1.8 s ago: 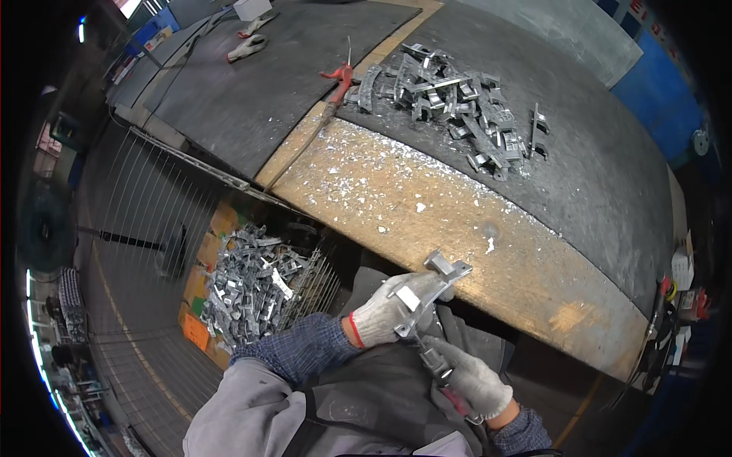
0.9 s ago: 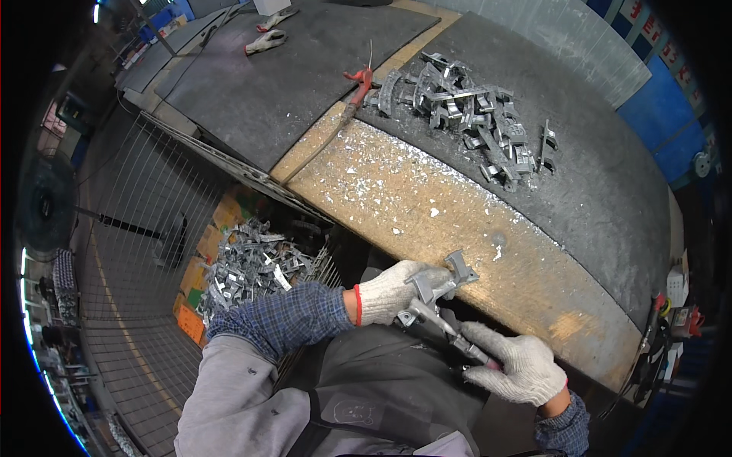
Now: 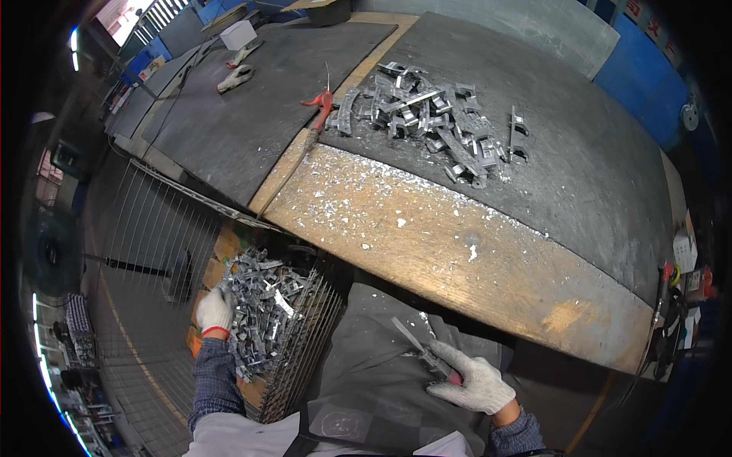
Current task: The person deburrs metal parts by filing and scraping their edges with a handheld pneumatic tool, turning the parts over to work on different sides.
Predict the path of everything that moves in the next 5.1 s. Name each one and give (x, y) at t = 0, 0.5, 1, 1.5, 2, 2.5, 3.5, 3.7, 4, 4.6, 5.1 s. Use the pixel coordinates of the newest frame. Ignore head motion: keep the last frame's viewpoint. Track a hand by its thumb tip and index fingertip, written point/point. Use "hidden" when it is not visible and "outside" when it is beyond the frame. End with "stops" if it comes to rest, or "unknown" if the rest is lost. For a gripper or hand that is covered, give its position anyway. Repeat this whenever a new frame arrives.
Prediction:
pneumatic file with red handle: (432, 360) (438, 362) (473, 360) (490, 350) (498, 336) (475, 353) (447, 354) (447, 349) (448, 354) (431, 388) (440, 395)
curved cast metal bracket: (459, 151) (459, 151) (472, 154) (460, 273) (468, 270) (418, 322) (429, 330) (431, 331) (431, 332) (386, 367) (386, 365)
left hand: (230, 287)/(223, 293) (439, 173)/(457, 154) (468, 178)/(472, 152) (450, 293)/(453, 266) (456, 292)/(457, 261) (425, 321)/(439, 318) (417, 304)/(444, 313) (418, 305)/(445, 310) (419, 307)/(443, 309) (408, 355)/(408, 379) (405, 354)/(408, 375)
right hand: (428, 392)/(433, 344) (429, 393)/(442, 347) (454, 388)/(482, 347) (474, 374)/(502, 333) (477, 363)/(508, 323) (459, 381)/(489, 338) (435, 380)/(457, 336) (444, 375)/(458, 336) (443, 378)/(460, 334) (436, 413)/(440, 375) (446, 418)/(444, 382)

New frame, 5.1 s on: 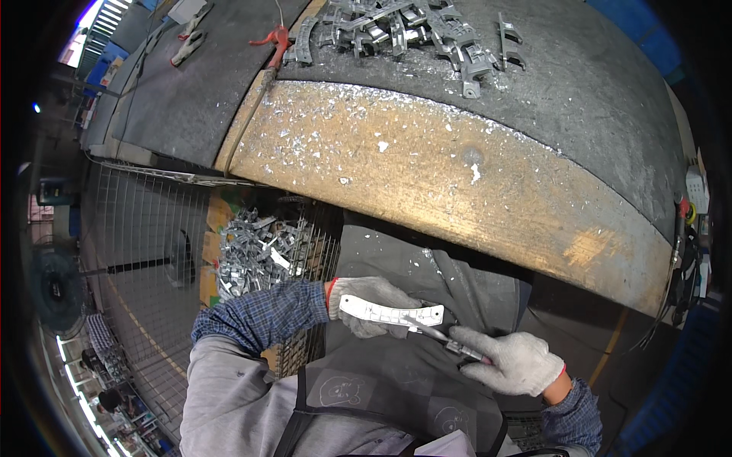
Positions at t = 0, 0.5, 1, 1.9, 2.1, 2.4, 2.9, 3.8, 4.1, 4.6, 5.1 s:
pneumatic file with red handle: (455, 346) (484, 338) (447, 333) (451, 352) (459, 353) (454, 352) (452, 349) (449, 347) (439, 342) (450, 341) (451, 341)
curved cast metal bracket: (391, 315) (389, 316) (405, 257) (418, 322) (417, 321) (418, 322) (419, 322) (421, 318) (437, 305) stops
left hand: (411, 299)/(417, 324) (412, 299)/(415, 322) (373, 236)/(412, 236) (436, 289)/(446, 325) (439, 301)/(436, 336) (443, 304)/(440, 334) (444, 306)/(439, 336) (444, 302)/(438, 333) (441, 281)/(452, 313) (441, 268)/(465, 298) (438, 272)/(462, 293)
right hand: (464, 373)/(457, 329) (502, 353)/(482, 323) (447, 370)/(453, 312) (455, 382)/(449, 338) (464, 384)/(459, 343) (464, 381)/(456, 341) (463, 379)/(455, 339) (459, 376)/(449, 336) (448, 371)/(440, 326) (454, 370)/(450, 324) (452, 370)/(449, 321)

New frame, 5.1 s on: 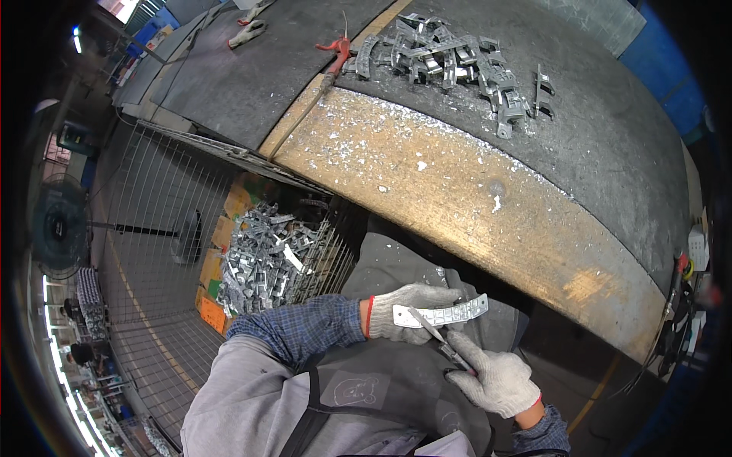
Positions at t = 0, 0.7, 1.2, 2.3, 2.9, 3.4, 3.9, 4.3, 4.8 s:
pneumatic file with red handle: (451, 353) (493, 334) (454, 363) (503, 312) (514, 317) (514, 309) (499, 306) (496, 315) (472, 313)
curved cast metal bracket: (441, 315) (441, 294) (440, 332) (458, 194) (481, 238) (481, 236) (480, 233) (483, 222) (482, 220)
left hand: (448, 289)/(467, 312) (442, 271)/(451, 268) (461, 304)/(452, 335) (442, 202)/(452, 185) (468, 246)/(473, 229) (466, 245)/(474, 228) (467, 246)/(472, 228) (472, 238)/(474, 219) (475, 231)/(466, 222)
right hand: (447, 381)/(451, 334) (481, 362)/(492, 315) (458, 392)/(458, 353) (481, 335)/(517, 296) (493, 339)/(525, 303) (497, 329)/(532, 290) (480, 329)/(511, 289) (476, 337)/(508, 294) (459, 342)/(482, 297)

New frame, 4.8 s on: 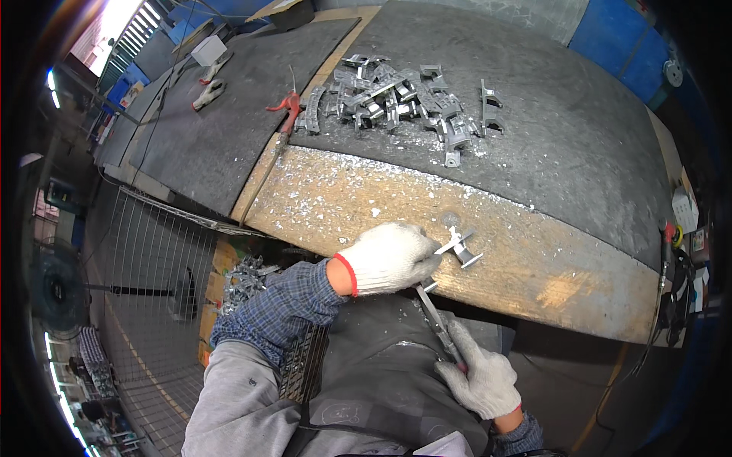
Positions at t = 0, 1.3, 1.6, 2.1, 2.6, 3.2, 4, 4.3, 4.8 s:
pneumatic file with red handle: (446, 339) (483, 319) (474, 315) (475, 311) (468, 310) (457, 323) (453, 324) (469, 317) (465, 321)
curved cast metal bracket: (441, 251) (429, 258) (430, 259) (431, 260) stops
left hand: (435, 264)/(427, 255) (419, 262)/(441, 249) (418, 264)/(441, 251) (418, 264)/(445, 250) (416, 263)/(443, 250) (415, 266)/(436, 249) stops
right hand: (438, 367)/(454, 322) (479, 350)/(490, 310) (476, 341)/(479, 306) (474, 338)/(478, 301) (469, 334)/(469, 298) (453, 344)/(452, 301) (444, 350)/(458, 309) (468, 338)/(474, 301) (487, 336)/(470, 308)

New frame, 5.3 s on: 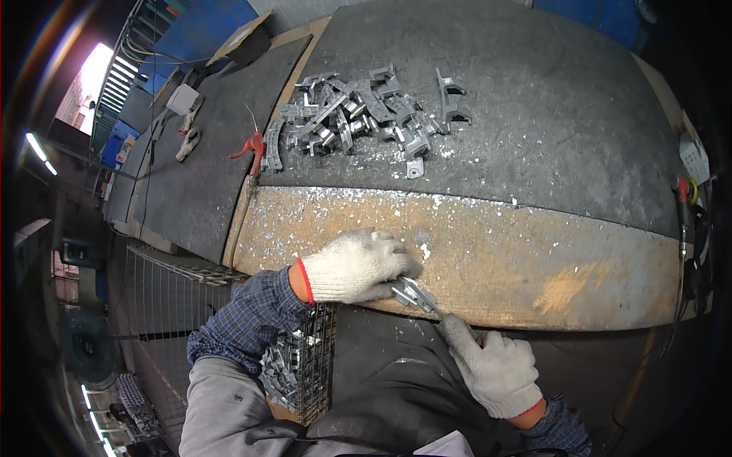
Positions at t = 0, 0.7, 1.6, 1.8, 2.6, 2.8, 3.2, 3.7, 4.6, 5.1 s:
pneumatic file with red handle: (452, 330) (446, 339) (441, 356) (422, 366) (452, 349) (446, 342) (449, 340) (442, 353) (449, 356) (446, 351)
curved cast metal bracket: (405, 288) (397, 299) (401, 307) (399, 297) (394, 283) stops
left hand: (390, 292)/(413, 269) (389, 300)/(412, 281) (390, 303)/(415, 287) (390, 292)/(412, 272) (380, 282)/(393, 263) (384, 293)/(394, 269) stops
right hand: (475, 351)/(451, 320) (453, 366)/(448, 322) (447, 374)/(439, 342) (430, 389)/(421, 344) (450, 381)/(457, 331) (444, 366)/(445, 327) (444, 361)/(448, 318) (447, 375)/(447, 326) (450, 377)/(452, 330) (451, 375)/(447, 335)

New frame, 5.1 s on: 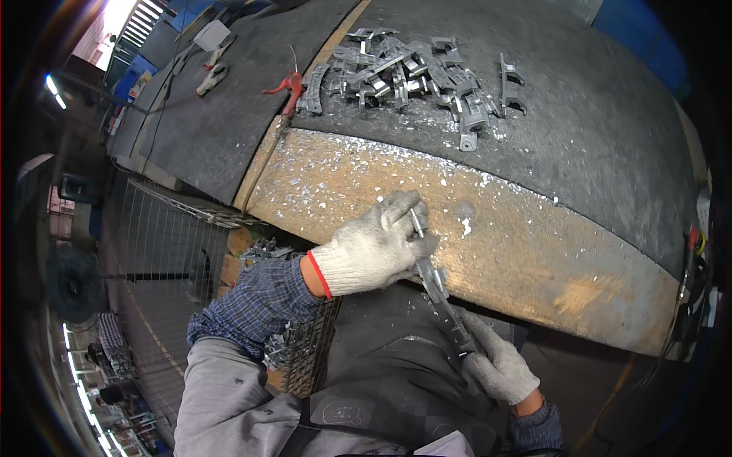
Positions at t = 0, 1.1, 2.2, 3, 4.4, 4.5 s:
pneumatic file with red handle: (460, 335) (462, 331) (492, 302) (586, 321) (485, 318) (491, 306)
curved cast metal bracket: (427, 258) (433, 258) (439, 274) (418, 223) (424, 300) (424, 298)
left hand: (409, 268)/(433, 241) (418, 268)/(431, 240) (427, 287)/(407, 254) (403, 224)/(403, 195) (423, 292)/(437, 302) (421, 292)/(434, 304)
right hand: (462, 361)/(462, 319) (466, 354)/(471, 310) (484, 336)/(500, 290) (593, 308)/(603, 272) (471, 351)/(491, 302) (478, 337)/(498, 289)

